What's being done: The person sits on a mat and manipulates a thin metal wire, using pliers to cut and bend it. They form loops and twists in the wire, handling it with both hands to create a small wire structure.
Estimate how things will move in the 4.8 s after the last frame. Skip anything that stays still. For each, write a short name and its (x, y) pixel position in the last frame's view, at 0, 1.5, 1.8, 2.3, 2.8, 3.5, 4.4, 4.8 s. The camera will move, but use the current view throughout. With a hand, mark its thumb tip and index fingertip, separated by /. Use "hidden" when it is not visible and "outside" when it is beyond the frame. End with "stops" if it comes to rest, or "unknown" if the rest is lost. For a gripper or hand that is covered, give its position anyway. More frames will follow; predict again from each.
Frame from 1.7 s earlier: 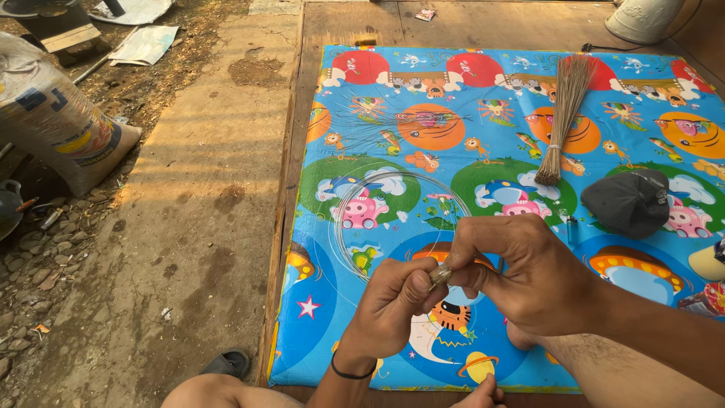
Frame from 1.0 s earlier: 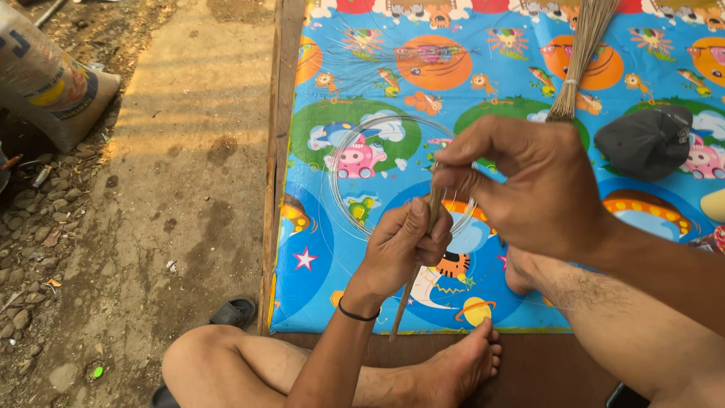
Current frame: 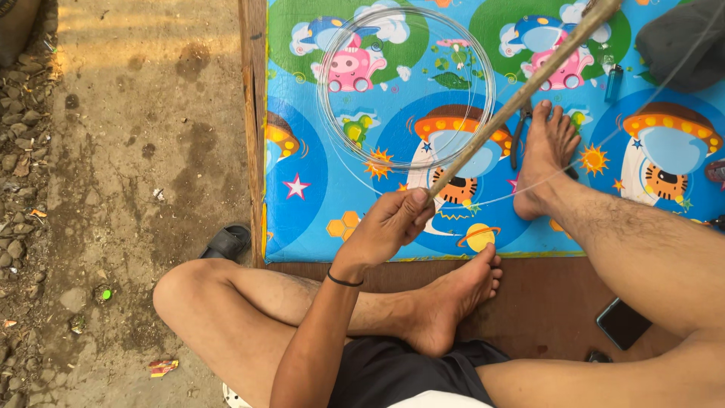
thin wooden stick: (513, 105) (167, 107) (164, 112) (148, 97) (149, 89) (199, 93) (238, 94) (254, 91)
black pliers: (520, 130) (520, 130) (520, 130) (520, 130) (520, 130) (442, 130) (354, 205) (361, 206)
thin metal wire piece: (612, 6) (151, 116) (144, 122) hidden hidden (166, 90) (219, 100) (235, 97)
left hand: (421, 190)/(417, 225) (223, 174)/(261, 166) (234, 168)/(273, 175) (237, 167)/(259, 190) (229, 151)/(255, 180) (249, 136)/(273, 164) (276, 137)/(298, 160) (288, 136)/(306, 158)
right hand: (543, 111)/(538, 122) (329, 223)/(340, 214) (328, 231)/(339, 223) (346, 235)/(352, 221) (499, 155)/(554, 121) (445, 163)/(433, 141) (384, 225)/(376, 200) (390, 223)/(387, 202)

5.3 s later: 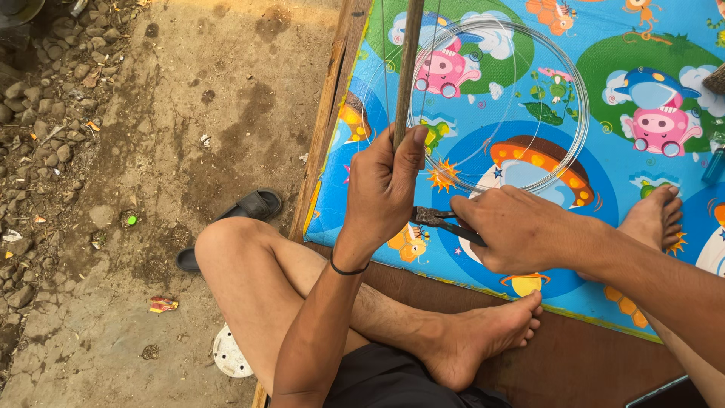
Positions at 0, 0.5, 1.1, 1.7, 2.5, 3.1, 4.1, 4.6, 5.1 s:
thin wooden stick: (408, 66) (395, 72) (409, 75) (419, 33) (597, 90) (551, 95) (331, 106) hidden hidden
black pliers: (446, 222) (443, 217) (448, 220) (524, 199) (542, 191) stops
thin metal wire piece: (385, 66) (373, 72) (389, 75) (539, 20) outside outside outside outside (527, 170)
left hand: (422, 135)/(425, 149) (413, 130)/(415, 155) (423, 131)/(426, 149) (419, 135)/(417, 164) (485, 203)/(476, 191) (428, 184)/(427, 186) (414, 160)/(398, 148) (361, 128)/(338, 118) (481, 132)/(507, 126)
right hand: (476, 244)/(472, 224) (472, 247)/(468, 218) (478, 243)/(474, 226) (518, 226)/(535, 184) outside outside outside outside/(704, 84) (570, 167)/(557, 165)

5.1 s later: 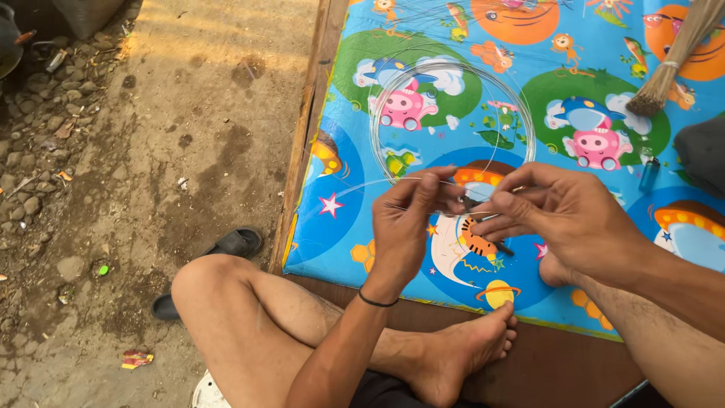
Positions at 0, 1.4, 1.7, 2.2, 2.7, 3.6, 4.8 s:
thin metal wire piece: (470, 204) (478, 216) (475, 218) (486, 215) (459, 208) (392, 187) (426, 185)
left hand: (430, 175)/(451, 169) (474, 224)/(469, 218) (468, 224)/(462, 218) (472, 231)/(472, 203) (440, 213)/(442, 206) (418, 266)/(422, 234) (417, 192)/(423, 183)
right hand: (503, 200)/(494, 199) (493, 214)/(496, 211) (517, 206)/(498, 198) (506, 224)/(500, 219) (480, 226)/(468, 212) (407, 186)/(408, 178) (431, 189)/(434, 180)

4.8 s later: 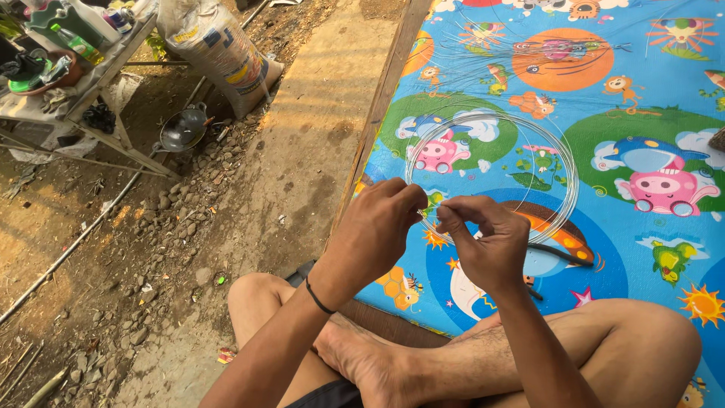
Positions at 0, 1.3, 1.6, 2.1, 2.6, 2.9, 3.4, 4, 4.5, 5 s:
thin metal wire piece: (432, 209) (432, 216) (428, 215) (437, 216) (433, 215) (435, 215) (465, 183) (452, 192) (442, 201) (433, 206)
left hand: (420, 214)/(422, 206) (426, 215)/(423, 214) (421, 213)/(423, 215) (431, 222)/(432, 219) (427, 211)/(422, 208) (428, 220)/(422, 216) (460, 179)/(457, 182) (446, 192)/(447, 204) (438, 201)/(435, 209) (425, 204)/(431, 216)
right hand: (441, 213)/(444, 206) (444, 214)/(446, 207) (435, 227)/(444, 202) (452, 220)/(459, 209) (440, 224)/(450, 211) (443, 223)/(450, 209) (473, 187)/(482, 174) (458, 196)/(461, 182) (448, 212)/(449, 194) (440, 216)/(441, 198)

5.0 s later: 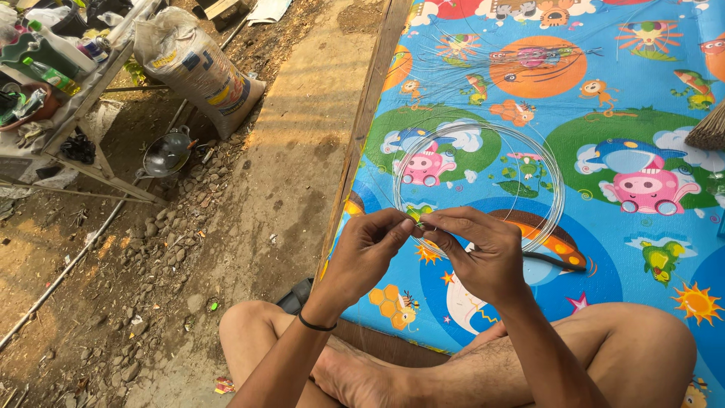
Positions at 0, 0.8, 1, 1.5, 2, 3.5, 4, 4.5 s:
thin metal wire piece: (419, 226) (416, 236) (416, 242) (414, 253) (419, 264) (415, 280) stops
left hand: (411, 223)/(418, 234) (411, 231)/(406, 260) (410, 234)/(396, 267) (405, 253)/(400, 276) (411, 272)/(407, 286) (411, 281)/(400, 295) (404, 272)/(403, 297) (415, 275)/(406, 301)
right hand: (427, 235)/(426, 217) (425, 239)/(425, 226) (423, 244)/(423, 234) (418, 254)/(422, 244) (426, 259)/(429, 275) (428, 280)/(436, 284) (423, 286)/(423, 261) (423, 278)/(427, 275)

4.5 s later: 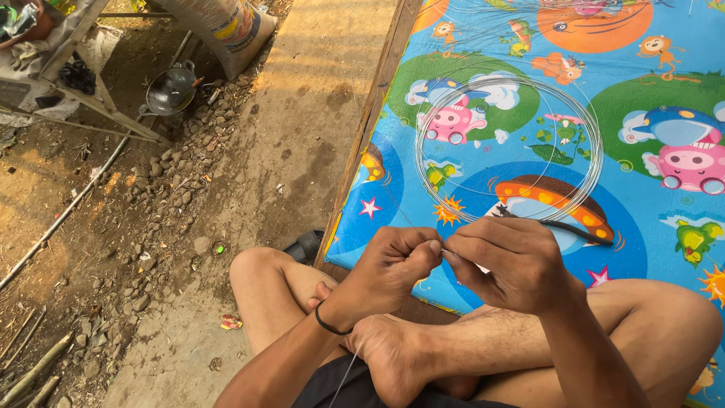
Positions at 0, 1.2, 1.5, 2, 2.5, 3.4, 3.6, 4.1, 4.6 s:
thin metal wire piece: (442, 248) (438, 234) (432, 227) (431, 235) stops
left hand: (438, 245)/(425, 272) (431, 230)/(427, 256) (428, 243)/(418, 246) (418, 227)/(411, 254) (424, 233)/(415, 253) (426, 237)/(417, 256) (426, 247)/(410, 252) (414, 230)/(410, 252) (424, 233)/(422, 254)
right hand: (448, 249)/(454, 246) (443, 230)/(455, 211) (442, 237)/(435, 218) (431, 249)/(448, 219) (434, 234)/(443, 223) (432, 233)/(440, 227) (435, 240)/(441, 227) (441, 238)/(448, 206) (432, 231)/(439, 223)

